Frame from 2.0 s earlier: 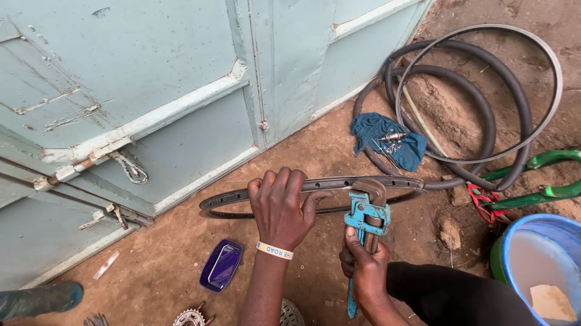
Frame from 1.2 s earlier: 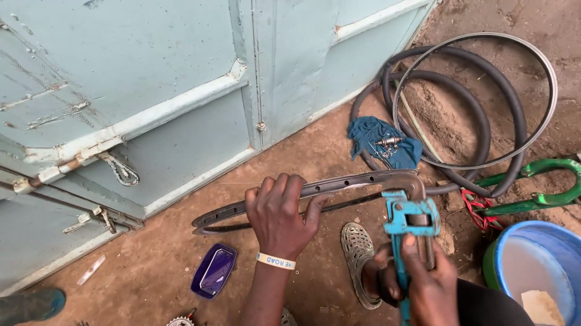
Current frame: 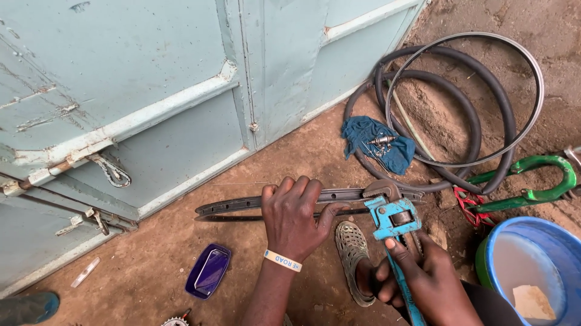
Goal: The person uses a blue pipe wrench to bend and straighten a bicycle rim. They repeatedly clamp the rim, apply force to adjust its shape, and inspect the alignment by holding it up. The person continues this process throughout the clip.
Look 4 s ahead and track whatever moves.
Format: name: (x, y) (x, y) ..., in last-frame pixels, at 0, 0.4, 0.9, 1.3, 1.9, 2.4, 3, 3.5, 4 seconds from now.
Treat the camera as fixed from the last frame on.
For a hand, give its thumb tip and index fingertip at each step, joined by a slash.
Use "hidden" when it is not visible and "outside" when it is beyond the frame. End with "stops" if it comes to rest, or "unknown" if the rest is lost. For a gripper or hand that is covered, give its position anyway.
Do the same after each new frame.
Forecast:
blue pipe wrench: (396, 225) (400, 229) (381, 234) (373, 232) (354, 220) (353, 258) (383, 222) (375, 229) (353, 219)
black bicycle rim: (322, 196) (325, 199) (326, 197) (321, 194) (306, 185) (291, 178) (305, 199) (312, 198) (301, 183)
left hand: (341, 200)/(318, 194) (347, 204)/(321, 196) (347, 201)/(321, 195) (338, 197)/(312, 193) (319, 188)/(293, 186) (303, 181)/(279, 187) (325, 200)/(296, 202) (329, 200)/(303, 201) (304, 186)/(284, 186)
right hand: (389, 242)/(388, 252) (394, 252)/(392, 247) (369, 250)/(372, 258) (362, 246)/(361, 248) (338, 234)/(341, 242) (337, 264)/(346, 256) (383, 233)/(374, 238) (368, 242)/(373, 255) (345, 231)/(348, 222)

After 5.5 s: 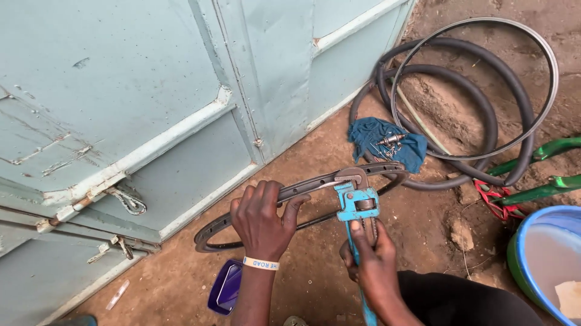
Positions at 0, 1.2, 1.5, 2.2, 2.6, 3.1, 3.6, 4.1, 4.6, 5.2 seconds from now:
blue pipe wrench: (358, 211) (383, 221) (372, 227) (350, 227) (349, 223) (361, 222) (368, 226) (380, 229) (384, 230) (361, 225)
black bicycle rim: (296, 189) (309, 202) (309, 201) (294, 198) (294, 193) (301, 195) (305, 199) (310, 201) (313, 201) (307, 192)
left hand: (305, 194)/(280, 196) (329, 204)/(301, 205) (322, 203)/(301, 205) (301, 200)/(279, 203) (304, 195)/(279, 199) (312, 198)/(288, 201) (321, 202)/(296, 202) (328, 206)/(304, 201) (332, 203)/(305, 202) (321, 195)/(296, 195)
right hand: (358, 227)/(378, 215) (378, 236)/(375, 244) (363, 245)/(364, 245) (342, 240)/(342, 237) (340, 235)/(342, 238) (354, 235)/(354, 246) (359, 243)/(358, 252) (375, 245)/(376, 250) (379, 245)/(379, 247) (353, 238)/(353, 239)

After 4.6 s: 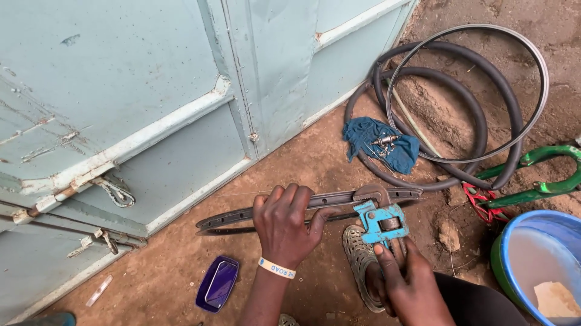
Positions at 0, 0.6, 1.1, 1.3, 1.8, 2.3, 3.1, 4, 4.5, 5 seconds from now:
blue pipe wrench: (384, 231) (360, 225) (350, 219) (353, 212) (396, 225) (384, 217) (349, 214) (349, 214) (348, 213) (401, 228)
black bicycle rim: (315, 200) (309, 190) (300, 185) (303, 183) (307, 194) (308, 195) (291, 185) (293, 184) (294, 183) (301, 190)
left hand: (335, 203)/(307, 200) (324, 194)/(297, 193) (313, 187)/(287, 189) (317, 186)/(291, 188) (319, 197)/(295, 199) (325, 199)/(300, 197) (303, 188)/(278, 191) (302, 185)/(282, 186) (305, 185)/(279, 189) (307, 194)/(283, 194)
right hand: (379, 246)/(377, 248) (352, 238)/(351, 239) (340, 228)/(342, 218) (347, 224)/(348, 227) (390, 237)/(385, 238) (379, 234)/(385, 245) (340, 228)/(341, 228) (341, 226)/(347, 214) (339, 225)/(341, 226) (396, 242)/(394, 249)

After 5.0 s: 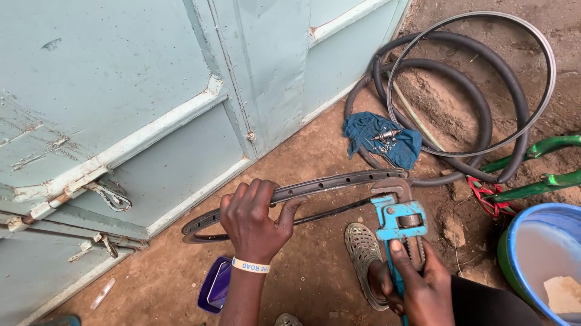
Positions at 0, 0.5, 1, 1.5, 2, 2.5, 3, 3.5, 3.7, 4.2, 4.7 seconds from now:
blue pipe wrench: (399, 227) (382, 216) (379, 222) (362, 218) (345, 218) (338, 212) (349, 209) (437, 200) (402, 202) (396, 201) (390, 197)
black bicycle rim: (294, 190) (296, 193) (298, 195) (292, 192) (285, 187) (284, 180) (285, 182) (293, 177) (304, 158) (306, 142) (306, 149)
left hand: (301, 194)/(276, 195) (307, 196)/(283, 196) (314, 199)/(286, 197) (303, 194)/(280, 194) (289, 191)/(267, 193) (283, 183)/(263, 187) (293, 185)/(268, 190) (291, 185)/(270, 188) (284, 177)/(263, 200) (273, 167)/(257, 198) (283, 188)/(279, 204)
right hand: (394, 242)/(392, 249) (376, 229)/(376, 239) (374, 238)/(387, 258) (352, 232)/(353, 230) (335, 231)/(342, 219) (328, 222)/(343, 202) (341, 220)/(341, 218) (420, 218)/(427, 224) (391, 217)/(393, 219) (388, 217)/(389, 217) (383, 211)/(383, 219)

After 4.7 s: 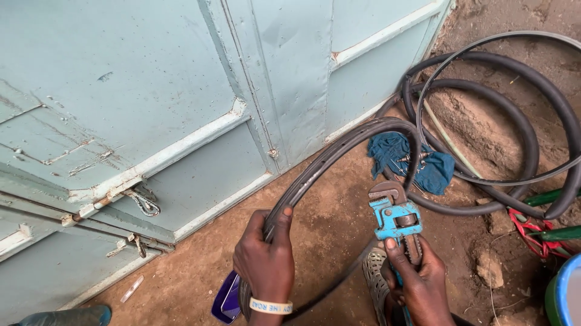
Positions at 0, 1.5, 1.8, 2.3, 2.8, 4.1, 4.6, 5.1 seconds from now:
blue pipe wrench: (398, 226) (388, 232) (376, 248) (416, 262) (396, 266) (421, 290) (422, 298) (418, 309)
black bicycle rim: (312, 173) (343, 217) (330, 234) (326, 255) (321, 256) (279, 275) (276, 279) (284, 283)
left hand: (286, 209)/(283, 223) (335, 238)/(348, 239) (300, 221)/(314, 197) (320, 249)/(310, 238) (320, 263)/(309, 255) (351, 282)/(348, 265) (365, 289)/(348, 269) (338, 295)/(349, 279)
right hand: (389, 241)/(390, 249) (362, 270)/(390, 257) (357, 288)/(376, 266) (414, 299)/(423, 292) (393, 303)/(408, 296) outside/(435, 304) outside/(444, 322) outside

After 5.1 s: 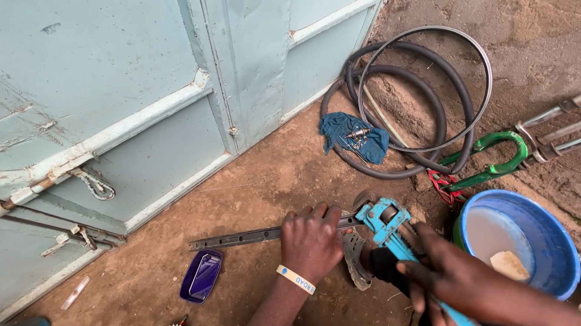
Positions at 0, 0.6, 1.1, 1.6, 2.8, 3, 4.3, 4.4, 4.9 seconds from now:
blue pipe wrench: (389, 228) (382, 226) (387, 231) (391, 227) (393, 229) (394, 227) (398, 300) (398, 303) (397, 309)
black bicycle rim: (275, 233) (276, 229) (278, 231) (281, 231) (280, 227) (282, 229) (289, 283) (292, 284) (284, 304)
left hand: (324, 234)/(332, 220) (332, 225)/(332, 209) (343, 226)/(335, 212) (341, 225)/(337, 213) (337, 222)/(337, 207) (339, 225)/(339, 208) (340, 275)/(343, 272) (342, 277)/(345, 268) (346, 288)/(346, 282)
right hand: (398, 267)/(401, 244) (391, 258)/(418, 226) (389, 262)/(391, 242) (402, 261)/(412, 242) (393, 258)/(402, 266) (395, 257)/(417, 265) outside/(413, 306) outside/(412, 307) outside/(407, 296)

